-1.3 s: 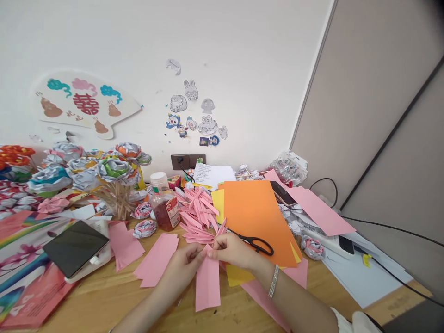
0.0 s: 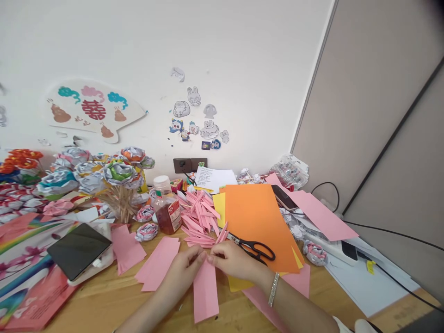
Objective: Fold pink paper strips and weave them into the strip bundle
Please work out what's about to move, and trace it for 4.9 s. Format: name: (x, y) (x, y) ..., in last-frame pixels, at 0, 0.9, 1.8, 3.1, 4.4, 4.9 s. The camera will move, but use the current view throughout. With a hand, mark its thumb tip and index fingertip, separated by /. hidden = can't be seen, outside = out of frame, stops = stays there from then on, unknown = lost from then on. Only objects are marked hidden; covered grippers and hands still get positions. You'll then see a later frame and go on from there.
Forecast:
pink paper strip: (205, 289) (211, 256) (214, 271) (209, 268) (210, 275) (212, 275)
left hand: (208, 250)/(200, 265) (210, 253)/(208, 255) (212, 256)/(211, 267) (205, 247)/(209, 254) stops
right hand: (210, 258)/(223, 262) (216, 241)/(216, 241) (214, 245)/(212, 247) (208, 250)/(203, 248) (207, 252)/(209, 256) (213, 253)/(211, 258)

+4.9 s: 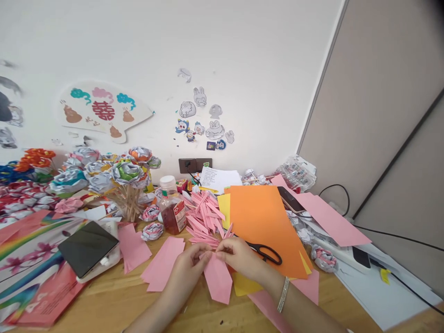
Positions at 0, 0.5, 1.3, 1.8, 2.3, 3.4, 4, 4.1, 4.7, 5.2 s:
pink paper strip: (218, 277) (214, 239) (209, 238) (210, 239) (212, 239) (211, 244) (214, 245) (214, 243) (215, 246) (216, 249)
left hand: (213, 252)/(216, 255) (206, 245)/(207, 253) (212, 246)/(208, 260) (213, 248)/(210, 259) (217, 253)/(215, 260) (213, 256)/(209, 259) (208, 242)/(209, 243) (207, 242)/(207, 240) (205, 243)/(207, 240) (210, 246)/(209, 246)
right hand: (218, 255)/(216, 260) (214, 261)/(203, 251) (213, 259)/(211, 258) (213, 257)/(213, 257) (216, 254)/(214, 250) (222, 250)/(214, 241) (227, 235)/(224, 239) (226, 236)/(223, 236) (227, 239)/(220, 236) (227, 242)/(219, 239)

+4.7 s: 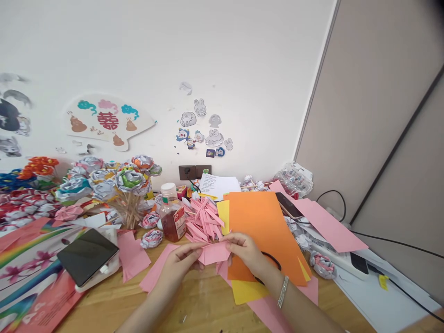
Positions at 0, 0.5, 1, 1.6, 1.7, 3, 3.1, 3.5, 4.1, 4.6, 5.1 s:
pink paper strip: (214, 253) (215, 256) (215, 258) (217, 267) (217, 267) (214, 261) (215, 261) (216, 261) (214, 262) (218, 259) (214, 251)
left hand: (204, 250)/(207, 246) (210, 253)/(208, 253) (210, 255)/(210, 257) (214, 256)/(212, 267) (215, 257)/(211, 268) (211, 255)/(203, 272) (211, 256)/(204, 271) (215, 259)/(214, 273) (208, 250)/(203, 247) (210, 254)/(208, 260) (207, 250)/(208, 250)
right hand: (226, 246)/(220, 243) (226, 248)/(218, 246) (222, 252)/(218, 251) (214, 259)/(216, 263) (215, 258)/(216, 263) (224, 248)/(226, 257) (226, 246)/(227, 256) (223, 250)/(226, 258) (217, 262)/(219, 263) (222, 252)/(217, 249) (224, 248)/(220, 243)

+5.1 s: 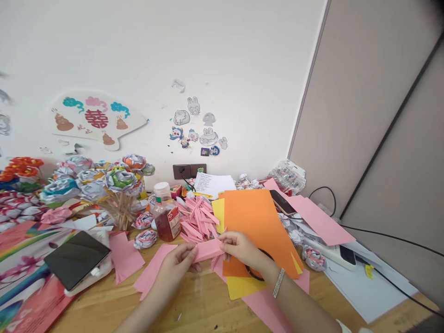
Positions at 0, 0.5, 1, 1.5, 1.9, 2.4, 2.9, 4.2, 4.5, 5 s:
pink paper strip: (208, 250) (208, 249) (206, 251) (207, 252) (208, 254) (210, 260) (211, 263) (211, 259) (211, 258) (209, 254)
left hand: (201, 249)/(203, 249) (201, 250)/(204, 245) (198, 245)/(201, 248) (203, 252)/(201, 256) (205, 254)/(202, 257) (208, 257)/(207, 261) (207, 259)/(208, 264) (206, 258)/(210, 259) (205, 262)/(211, 257) (206, 258)/(207, 252)
right hand: (219, 246)/(214, 241) (220, 245)/(213, 239) (222, 245)/(214, 244) (218, 248)/(211, 244) (217, 248)/(215, 255) (213, 256)/(213, 262) (214, 259)/(216, 265) (219, 254)/(214, 256) (219, 254)/(215, 255) (220, 251)/(214, 253)

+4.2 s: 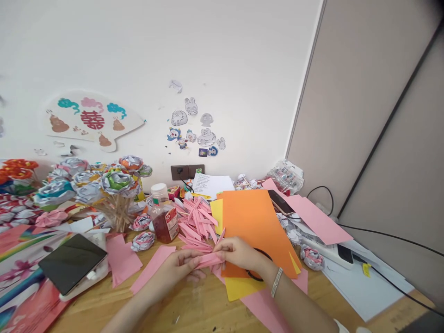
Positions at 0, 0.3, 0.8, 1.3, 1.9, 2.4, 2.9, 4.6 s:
left hand: (204, 259)/(208, 261) (203, 264)/(209, 258) (204, 259)/(205, 254) (205, 257)/(203, 258) (201, 256)/(201, 253) (204, 257)/(204, 247) (210, 263)/(204, 277) (216, 264)/(217, 282)
right hand: (217, 255)/(212, 258) (217, 255)/(213, 257) (218, 252)/(212, 255) (211, 260)/(207, 258) (212, 254)/(206, 255) (211, 255)/(205, 253) (217, 246)/(215, 247) (208, 259)/(206, 257)

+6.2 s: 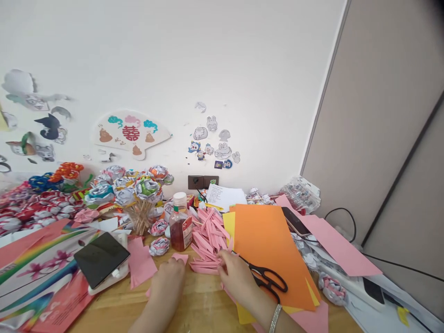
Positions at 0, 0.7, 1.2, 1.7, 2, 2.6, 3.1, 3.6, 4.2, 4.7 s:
pink paper strip: (173, 264) (205, 269) (211, 261) (212, 284) (212, 289) (213, 289) (214, 287) (218, 274) (219, 263) (219, 265)
left hand: (173, 269)/(178, 271) (202, 254)/(201, 264) (214, 265)/(220, 259) unknown
right hand: (223, 265)/(216, 258) (216, 261)/(220, 273) (214, 267)/(217, 281) (215, 260)/(215, 260) (215, 262)/(219, 263) (216, 259)/(221, 263) (217, 259)/(222, 262) (223, 248)/(227, 255) (221, 250)/(223, 255) (214, 273)/(221, 283)

